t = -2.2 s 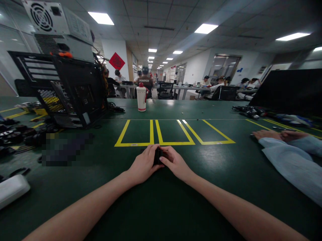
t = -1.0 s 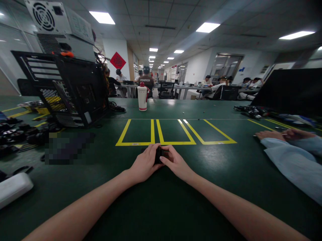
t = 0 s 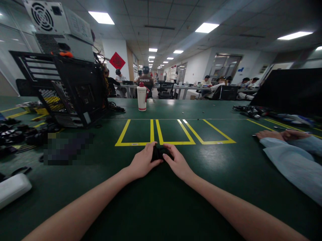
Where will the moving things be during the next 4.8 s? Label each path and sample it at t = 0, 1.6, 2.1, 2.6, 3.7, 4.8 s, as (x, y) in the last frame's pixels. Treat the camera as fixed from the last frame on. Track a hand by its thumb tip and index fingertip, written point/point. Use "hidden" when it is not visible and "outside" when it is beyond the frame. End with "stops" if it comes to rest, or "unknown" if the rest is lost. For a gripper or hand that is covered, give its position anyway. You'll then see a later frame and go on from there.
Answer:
small black device with strap: (158, 153) outside hidden hidden (156, 153) (157, 155)
right hand: (165, 155)/(163, 145) outside outside outside (161, 155)/(158, 147) (160, 154)/(158, 148)

